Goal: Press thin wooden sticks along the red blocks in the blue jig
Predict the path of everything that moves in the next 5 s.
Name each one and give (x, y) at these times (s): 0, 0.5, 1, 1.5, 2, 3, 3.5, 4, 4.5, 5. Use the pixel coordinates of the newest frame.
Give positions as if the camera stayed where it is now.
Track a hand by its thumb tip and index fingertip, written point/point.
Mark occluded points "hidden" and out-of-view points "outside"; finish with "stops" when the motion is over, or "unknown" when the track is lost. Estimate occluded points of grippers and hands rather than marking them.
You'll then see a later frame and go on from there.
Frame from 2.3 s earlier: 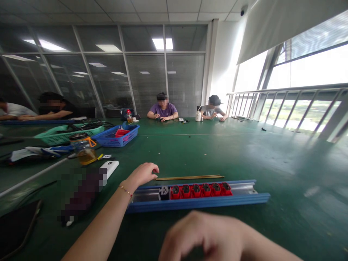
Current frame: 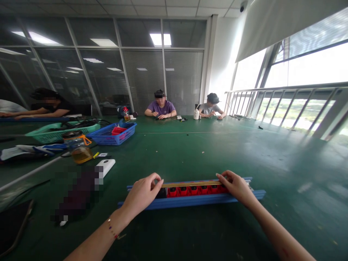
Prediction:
thin wooden stick: (189, 182) (189, 183) (189, 183) (186, 184) (180, 167) (180, 172) stops
thin wooden stick: (189, 183) (189, 185) (186, 185) (186, 185) (186, 185) (186, 185) (185, 184) (178, 163) (179, 173) (180, 174)
left hand: (162, 181)/(161, 183) (162, 182)/(161, 187) (167, 183)/(167, 187) (169, 183)/(167, 187) (159, 166)/(160, 168) (165, 175)/(165, 177) (170, 186)/(167, 186) (160, 164)/(158, 166) (159, 176)/(158, 176) (172, 189)/(169, 189)
right hand: (218, 176)/(221, 181) (222, 176)/(221, 180) (218, 180)/(215, 179) (214, 185)/(209, 180) (214, 185)/(212, 171) (214, 186)/(208, 179) (213, 186)/(208, 179) (214, 185)/(211, 170) (214, 186)/(209, 174) (214, 186)/(208, 178)

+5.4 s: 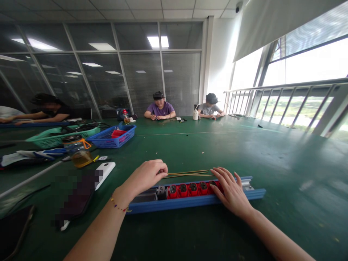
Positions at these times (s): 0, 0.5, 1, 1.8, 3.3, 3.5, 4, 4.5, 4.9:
thin wooden stick: (179, 173) (179, 173) (179, 173) (176, 168) (187, 183) stops
thin wooden stick: (179, 175) (179, 175) (180, 174) (177, 169) (187, 185) stops
thin wooden stick: (182, 175) (182, 178) (179, 175) (176, 169) (187, 185) stops
left hand: (167, 173)/(166, 177) (160, 179)/(159, 180) (155, 178)/(158, 173) (161, 168)/(164, 172) (161, 183)/(160, 185) (161, 184)/(160, 187) (161, 185)/(162, 187) (165, 184)/(166, 187) (170, 185)/(168, 188)
right hand: (214, 186)/(211, 171) (214, 186)/(210, 172) (214, 186)/(209, 174) (214, 187)/(209, 174) (221, 175)/(224, 176) (221, 175)/(224, 178) (221, 174)/(222, 179) (223, 173)/(223, 176) (220, 180)/(217, 175)

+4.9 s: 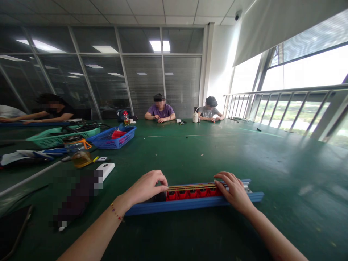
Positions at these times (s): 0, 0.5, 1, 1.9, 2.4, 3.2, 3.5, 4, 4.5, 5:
thin wooden stick: (187, 185) (178, 164) (176, 172) (176, 173) (176, 173) (176, 173) (176, 173) (176, 173) (176, 173) (173, 174)
thin wooden stick: (186, 187) (186, 187) (181, 188) (178, 186) (184, 175) (175, 175) (176, 175) (176, 175) (176, 175) (172, 175)
thin wooden stick: (186, 189) (186, 189) (186, 189) (186, 189) (186, 189) (186, 189) (181, 189) (180, 187) (179, 177) (173, 176)
left hand: (169, 186)/(167, 189) (156, 164)/(156, 166) (158, 173)/(159, 175) (157, 174)/(159, 176) (153, 164)/(156, 165) (158, 176)/(159, 176) (158, 176)/(159, 176) (157, 175)/(159, 176) (149, 166)/(152, 167) (157, 176)/(159, 170)
right hand: (218, 182)/(215, 178) (219, 183)/(219, 169) (212, 184)/(207, 186) (209, 184)/(207, 185) (207, 173)/(206, 174) (191, 175)/(190, 175) (205, 192)/(200, 187) (211, 184)/(202, 182) (203, 175)/(198, 176) (191, 174)/(186, 173)

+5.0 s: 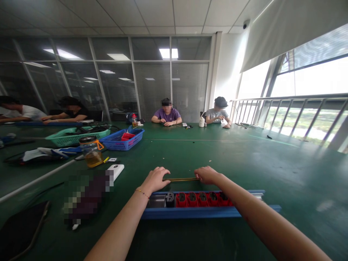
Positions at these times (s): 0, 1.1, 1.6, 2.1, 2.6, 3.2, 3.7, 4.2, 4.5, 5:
thin wooden stick: (184, 179) (188, 170) (200, 178) (204, 191) (204, 191) (204, 191) (205, 192) (203, 192) (202, 192) (194, 171)
thin wooden stick: (184, 180) (188, 170) (201, 180) (205, 193) stops
thin wooden stick: (184, 181) (188, 170) (200, 181) (204, 195) (204, 194) (204, 195) stops
left hand: (170, 180)/(170, 174) (165, 172)/(166, 174) (180, 178)/(180, 181) (180, 188)/(179, 187) (179, 189)/(179, 190) (178, 189)/(179, 192) (179, 187)/(180, 191) (183, 192)/(181, 196) (183, 190)/(181, 195) (172, 170)/(171, 171)
right hand: (203, 180)/(198, 179) (213, 171)/(207, 171) (232, 180)/(225, 175) (244, 192)/(232, 182) (242, 189)/(234, 184) (245, 196)/(234, 183) (244, 196)/(233, 180) (221, 209)/(214, 189) (220, 210)/(214, 189) unknown

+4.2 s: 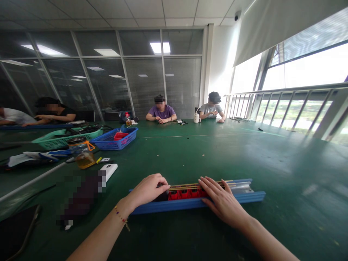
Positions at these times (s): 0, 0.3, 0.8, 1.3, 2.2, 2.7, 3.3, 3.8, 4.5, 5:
thin wooden stick: (190, 184) (189, 184) (180, 165) (180, 172) stops
thin wooden stick: (190, 186) (190, 186) (190, 186) (190, 186) (190, 187) (189, 187) (182, 174) stops
thin wooden stick: (191, 188) (191, 188) (191, 188) (191, 188) (191, 188) (191, 188) (191, 188) (191, 188) (190, 189) (188, 175)
left hand: (170, 186)/(169, 190) (169, 184)/(168, 189) (159, 166)/(159, 167) (162, 174)/(163, 176) (169, 190)/(169, 192) (170, 189)/(168, 191) (164, 175)/(164, 177) (164, 177)/(163, 178) (173, 191)/(171, 193) (166, 175)/(165, 180)

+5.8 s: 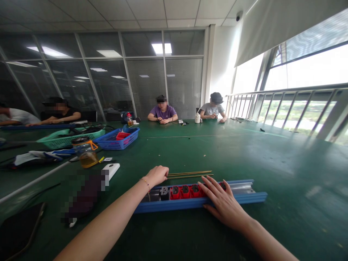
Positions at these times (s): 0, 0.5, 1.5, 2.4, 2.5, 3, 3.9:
thin wooden stick: (182, 173) (182, 174) (182, 168) (194, 184) (193, 184) stops
thin wooden stick: (182, 175) (182, 174) (182, 168) (194, 185) (193, 185) (192, 186) (191, 186)
thin wooden stick: (183, 177) (182, 175) (182, 169) (194, 186) (194, 186) (192, 188) (191, 187)
left hand: (167, 178)/(167, 177) (164, 177)/(168, 177) (169, 169)/(173, 171) (164, 181)/(164, 186) (163, 180)/(163, 186) (163, 184)/(162, 188) (162, 182)/(161, 187)

